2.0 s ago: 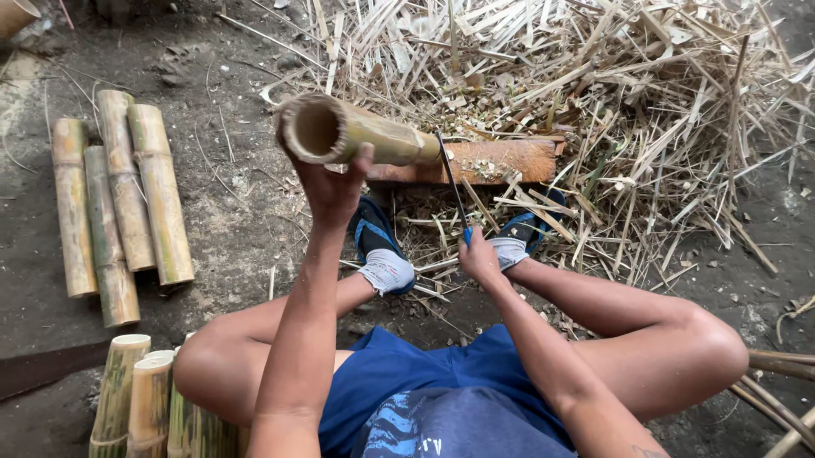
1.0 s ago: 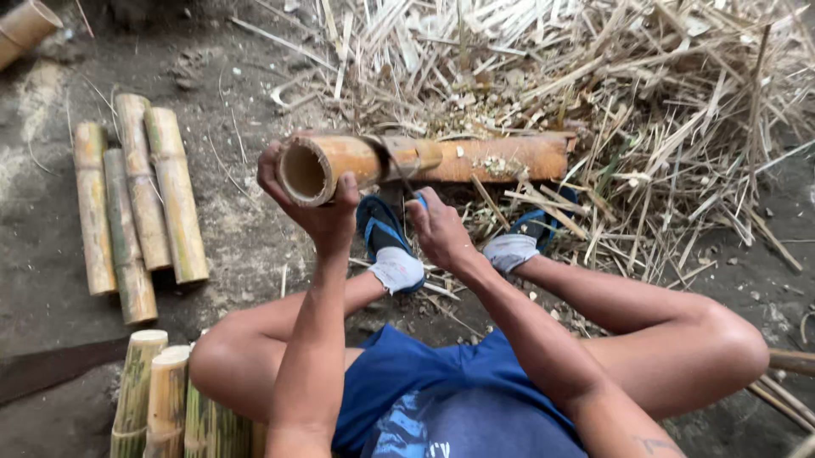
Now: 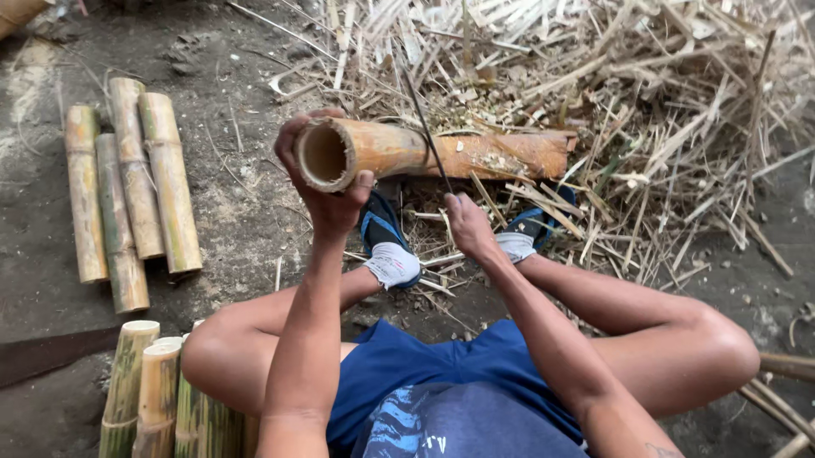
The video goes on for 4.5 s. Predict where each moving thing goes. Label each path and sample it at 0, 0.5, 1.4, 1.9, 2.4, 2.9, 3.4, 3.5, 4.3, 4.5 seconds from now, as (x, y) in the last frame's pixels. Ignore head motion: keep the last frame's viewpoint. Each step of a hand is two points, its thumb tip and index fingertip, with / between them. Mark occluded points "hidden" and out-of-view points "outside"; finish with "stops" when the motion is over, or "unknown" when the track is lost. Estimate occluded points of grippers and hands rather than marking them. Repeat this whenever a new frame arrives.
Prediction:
hollow bamboo tube: (379, 150) (373, 150) (375, 155) (369, 149) (364, 149) (350, 145) (370, 153) (369, 156) (362, 149) (351, 150)
machete with blue handle: (429, 140) (411, 127) (343, 125) (372, 137) (389, 154) (449, 169) (370, 162) (405, 167) (369, 129) (430, 149)
left hand: (367, 170)/(299, 120) (353, 173)/(286, 126) (356, 174)/(281, 134) (360, 162)/(281, 135) (349, 164)/(270, 150) (303, 159)/(226, 140) (343, 161)/(266, 131) (339, 169)/(266, 137) (340, 146)/(266, 143) (315, 141)/(241, 135)
right hand: (453, 200)/(454, 213) (441, 195)/(445, 206) (420, 215)/(422, 208) (422, 208)/(426, 212) (419, 193)/(421, 196) (458, 208)/(460, 224) (416, 219)/(420, 217) (423, 199)/(424, 204) (417, 211)/(420, 215) (441, 194)/(442, 211)

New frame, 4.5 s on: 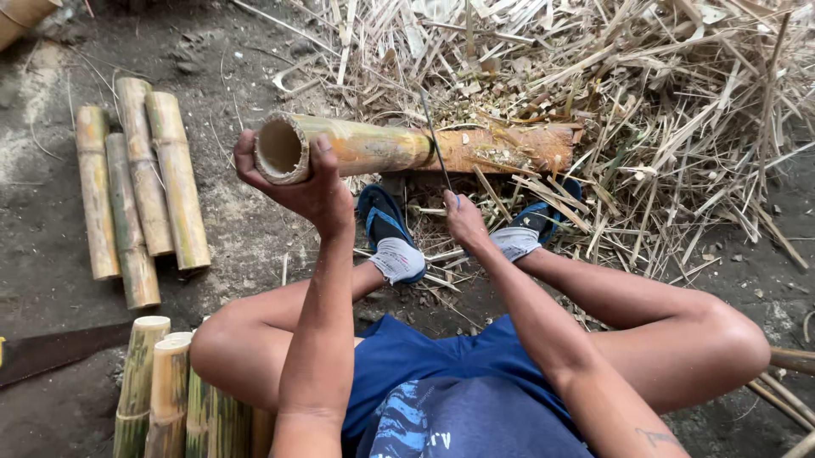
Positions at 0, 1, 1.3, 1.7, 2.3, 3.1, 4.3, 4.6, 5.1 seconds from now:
hollow bamboo tube: (354, 148) (380, 158) (381, 143) (374, 145) (356, 153) (384, 156) (354, 149) (371, 149) (360, 149)
machete with blue handle: (436, 146) (433, 139) (417, 151) (404, 158) (460, 169) (445, 148) (458, 165) (420, 136) (391, 149)
left hand: (318, 139)/(245, 133) (369, 167)/(286, 133) (366, 151)/(284, 126) (359, 151)/(281, 137) (306, 152)/(236, 143) (367, 169)/(293, 134) (300, 150)/(237, 142) (350, 168)/(272, 135) (327, 152)/(259, 132)
right hand: (447, 192)/(448, 209) (446, 185)/(451, 205) (437, 199)/(439, 202) (429, 218)/(435, 219) (462, 207)/(467, 224) (455, 183)/(460, 193) (467, 205)/(474, 218) (440, 205)/(446, 208) (417, 192)/(423, 193)

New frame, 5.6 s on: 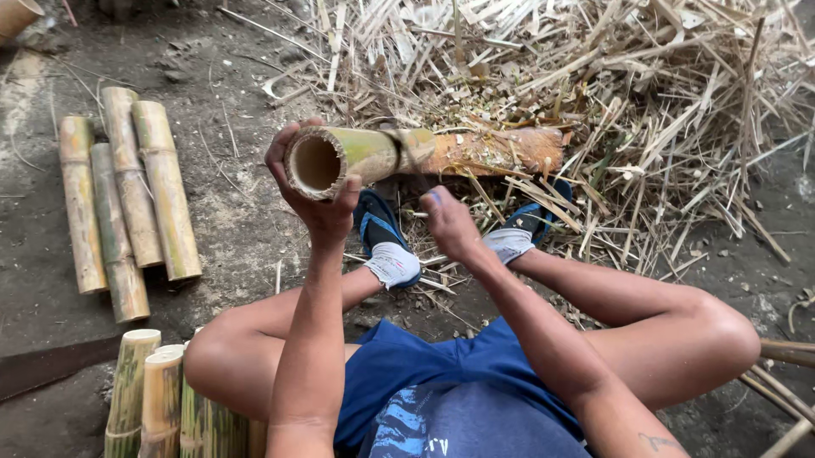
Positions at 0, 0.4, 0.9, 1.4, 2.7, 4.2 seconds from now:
hollow bamboo tube: (371, 154) (366, 152) (368, 132) (379, 152) (375, 128) (339, 128)
machete with blue handle: (405, 144) (441, 147) (426, 133) (434, 148) (420, 118) (457, 177)
left hand: (353, 178)/(292, 134) (343, 177)/(283, 128) (345, 163)/(289, 108) (365, 159)/(290, 114) (360, 133)/(287, 91) (359, 124)/(277, 121)
right hand: (431, 205)/(435, 213) (456, 187)/(459, 208) (441, 183)/(447, 194) (451, 202)/(457, 214) (436, 178)/(445, 189) (465, 226)/(475, 224)

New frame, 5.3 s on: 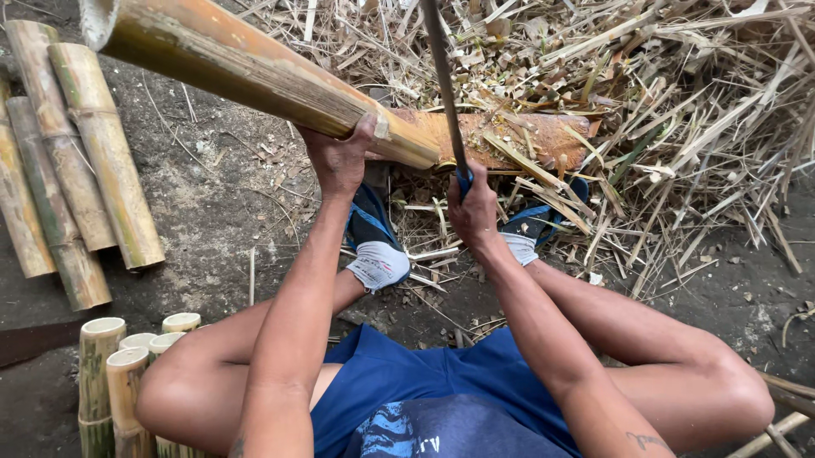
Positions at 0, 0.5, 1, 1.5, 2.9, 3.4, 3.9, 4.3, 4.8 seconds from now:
hollow bamboo tube: (290, 87) (278, 96) (284, 96) (279, 93) (285, 92) (285, 97) (282, 93) (284, 94) (275, 95)
machete with blue handle: (444, 83) (434, 84) (433, 98) (427, 80) (420, 105) (441, 105) (428, 109) (427, 117) (438, 72)
left hand: (370, 122)/(302, 96) (360, 128)/(298, 100) (368, 134)/(318, 104) (360, 134)/(342, 113) (366, 128)/(306, 89) (363, 130)/(303, 94) (363, 131)/(312, 92) (363, 138)/(320, 99) (354, 134)/(297, 105)

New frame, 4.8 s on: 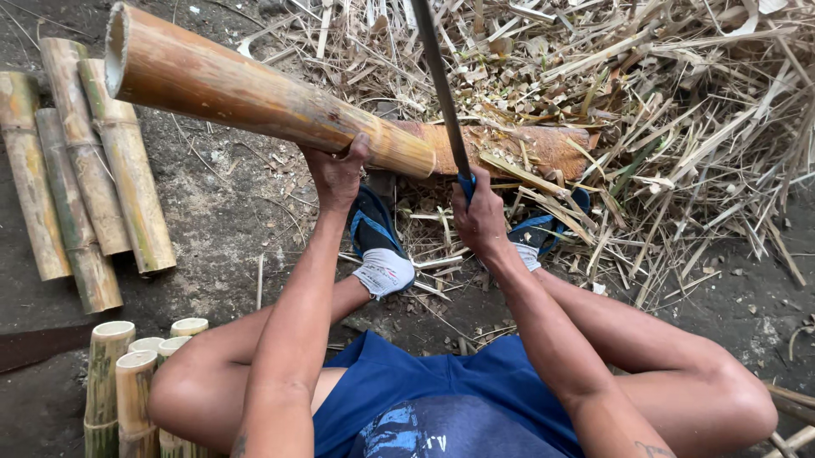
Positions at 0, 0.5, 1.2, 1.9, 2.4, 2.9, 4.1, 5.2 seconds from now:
hollow bamboo tube: (288, 108) (286, 116) (286, 119) (276, 128) (281, 128) (281, 126) (283, 106) (276, 118)
machete with blue handle: (442, 87) (431, 87) (420, 124) (451, 85) (434, 88) (424, 84) (417, 99) (424, 96)
left hand: (362, 144)/(308, 117) (365, 151)/(317, 118) (360, 157)/(332, 128) (352, 149)/(310, 126) (357, 159)/(343, 141) (358, 164)/(347, 142) (360, 142)/(321, 109) (344, 149)/(322, 121)
right hand: (459, 188)/(469, 176) (456, 184)/(464, 179) (452, 187)/(463, 176) (456, 180)/(468, 167) (453, 175)/(462, 169) (452, 179)/(463, 174) (444, 179)/(456, 175) (447, 183)/(459, 177)

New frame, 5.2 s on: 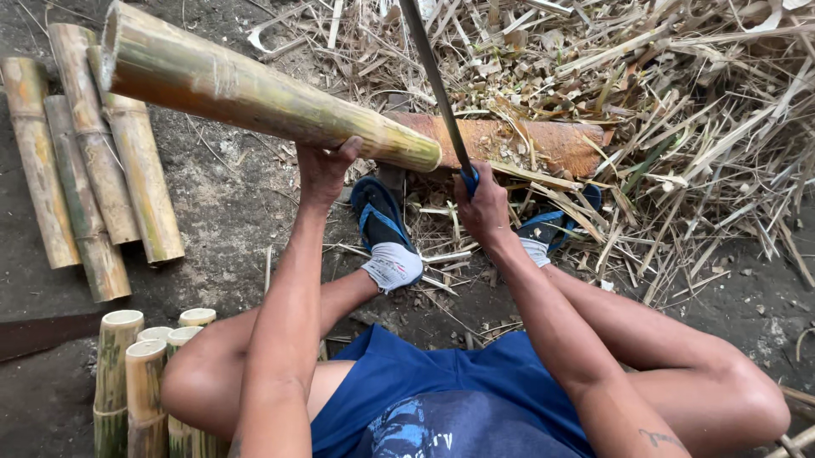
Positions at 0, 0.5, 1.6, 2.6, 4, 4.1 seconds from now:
machete with blue handle: (438, 89) (441, 114) (422, 98) (448, 79) (413, 84) (418, 112)
left hand: (358, 142)/(336, 113) (367, 137)/(297, 107) (354, 145)/(321, 107) (366, 138)/(322, 103) (356, 155)/(334, 119) (357, 156)/(336, 123)

